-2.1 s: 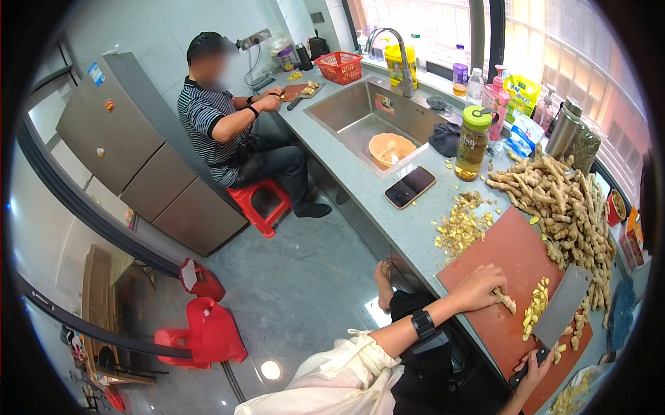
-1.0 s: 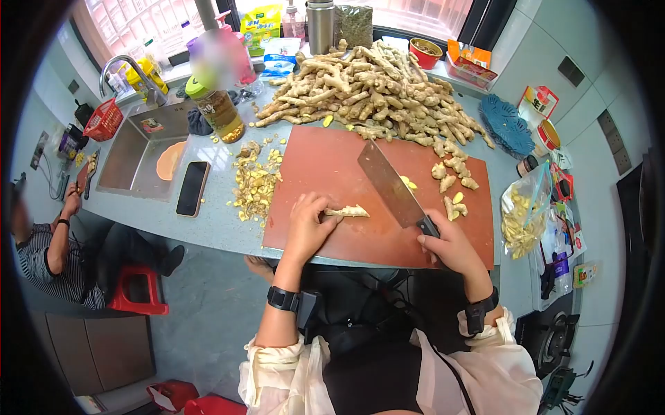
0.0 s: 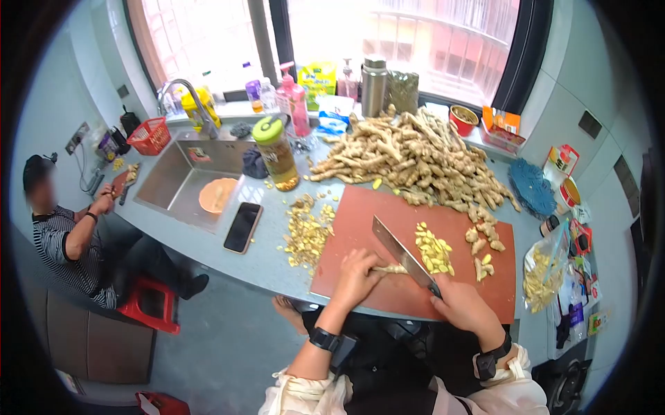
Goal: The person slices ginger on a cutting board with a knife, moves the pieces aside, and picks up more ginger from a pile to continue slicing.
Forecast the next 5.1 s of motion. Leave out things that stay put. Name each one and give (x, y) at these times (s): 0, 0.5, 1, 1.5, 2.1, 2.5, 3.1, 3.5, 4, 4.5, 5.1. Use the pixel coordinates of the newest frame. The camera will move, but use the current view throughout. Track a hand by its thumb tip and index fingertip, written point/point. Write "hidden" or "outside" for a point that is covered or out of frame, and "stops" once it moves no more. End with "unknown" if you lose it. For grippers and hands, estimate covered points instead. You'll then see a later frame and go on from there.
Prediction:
cleaver with black handle: (405, 256) (414, 246) (425, 244) (427, 244) (428, 244) (430, 245) (428, 245) (428, 245) (428, 245) (427, 244) (426, 250)

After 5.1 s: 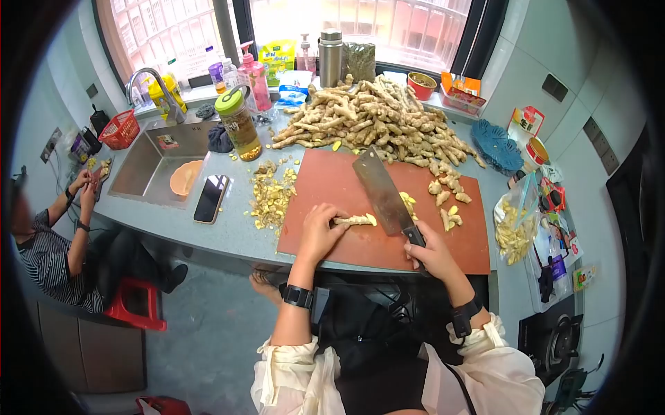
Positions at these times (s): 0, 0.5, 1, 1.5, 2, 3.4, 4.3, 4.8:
cleaver with black handle: (387, 199) (374, 205) (367, 206) (367, 199) (366, 203) (369, 202) (357, 198) (361, 203)
right hand: (405, 247)/(402, 228) (403, 252)/(397, 231) (401, 248)/(401, 232) (393, 240)/(392, 227) (398, 245)/(397, 226) (397, 243)/(398, 230) (387, 238)/(391, 225) (390, 242)/(394, 231)

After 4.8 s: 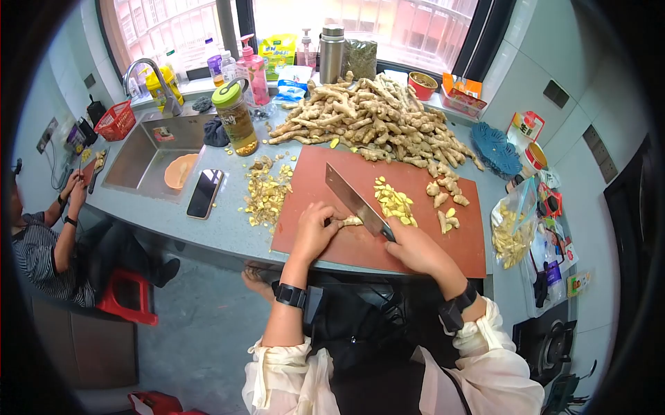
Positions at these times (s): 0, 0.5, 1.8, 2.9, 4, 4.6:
cleaver with black handle: (359, 202) (384, 195) (354, 202) (358, 197) (383, 196) (382, 196)
right hand: (387, 243)/(391, 232) (408, 238)/(403, 225) (389, 243)/(394, 233) (383, 241)/(384, 227) (391, 245)/(391, 230) (391, 245)/(391, 231)

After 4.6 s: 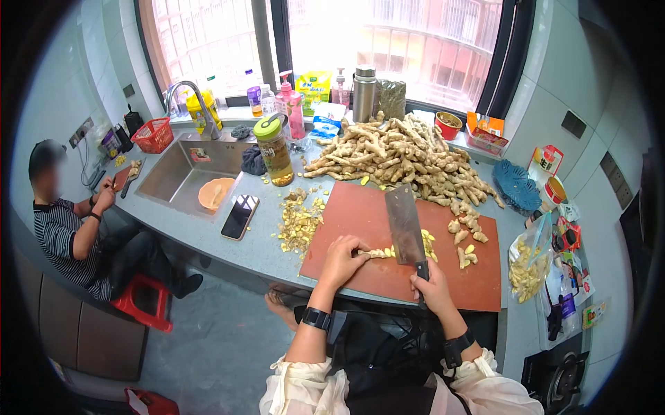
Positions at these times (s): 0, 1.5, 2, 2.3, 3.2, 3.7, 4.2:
right hand: (412, 277)/(413, 265) (412, 278)/(413, 264) (412, 277)/(413, 264) (412, 278)/(413, 264) (412, 277)/(413, 262) (413, 278)/(413, 266) (429, 275)/(428, 256)

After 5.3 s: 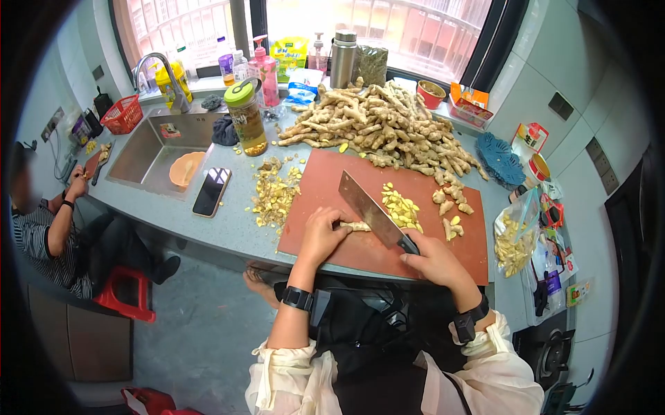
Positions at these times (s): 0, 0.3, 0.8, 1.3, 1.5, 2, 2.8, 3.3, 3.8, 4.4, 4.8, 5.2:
cleaver with black handle: (375, 213) (375, 212) (374, 210) (362, 204) (365, 200) (371, 208) (361, 201) (364, 205) (368, 209) (375, 205) (370, 211) (361, 201)
right hand: (404, 259)/(400, 238) (404, 258)/(401, 238) (404, 255)/(402, 237) (390, 248)/(395, 235) (391, 243)/(392, 228) (402, 251)/(405, 238) (389, 244)/(395, 230) (391, 247)/(396, 235) (394, 250)/(400, 237) (404, 253)/(405, 240) (400, 254)/(405, 239) (390, 245)/(395, 231)

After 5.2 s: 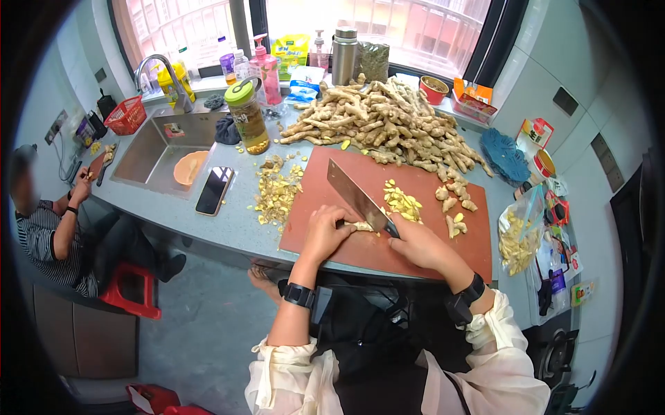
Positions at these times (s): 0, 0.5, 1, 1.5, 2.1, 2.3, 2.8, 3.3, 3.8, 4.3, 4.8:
cleaver with black handle: (362, 198) (361, 200) (383, 210) (374, 214) (372, 212) (358, 197) (385, 203) (374, 210) (365, 202) stops
right hand: (391, 243)/(397, 229) (388, 244)/(394, 231) (411, 257)/(413, 241) (404, 256)/(408, 243) (397, 254)/(404, 240) (381, 242)/(390, 229) (411, 250)/(412, 240) (402, 257)/(402, 239) (392, 249)/(398, 235) (389, 245)/(395, 233) (387, 244)/(394, 231)

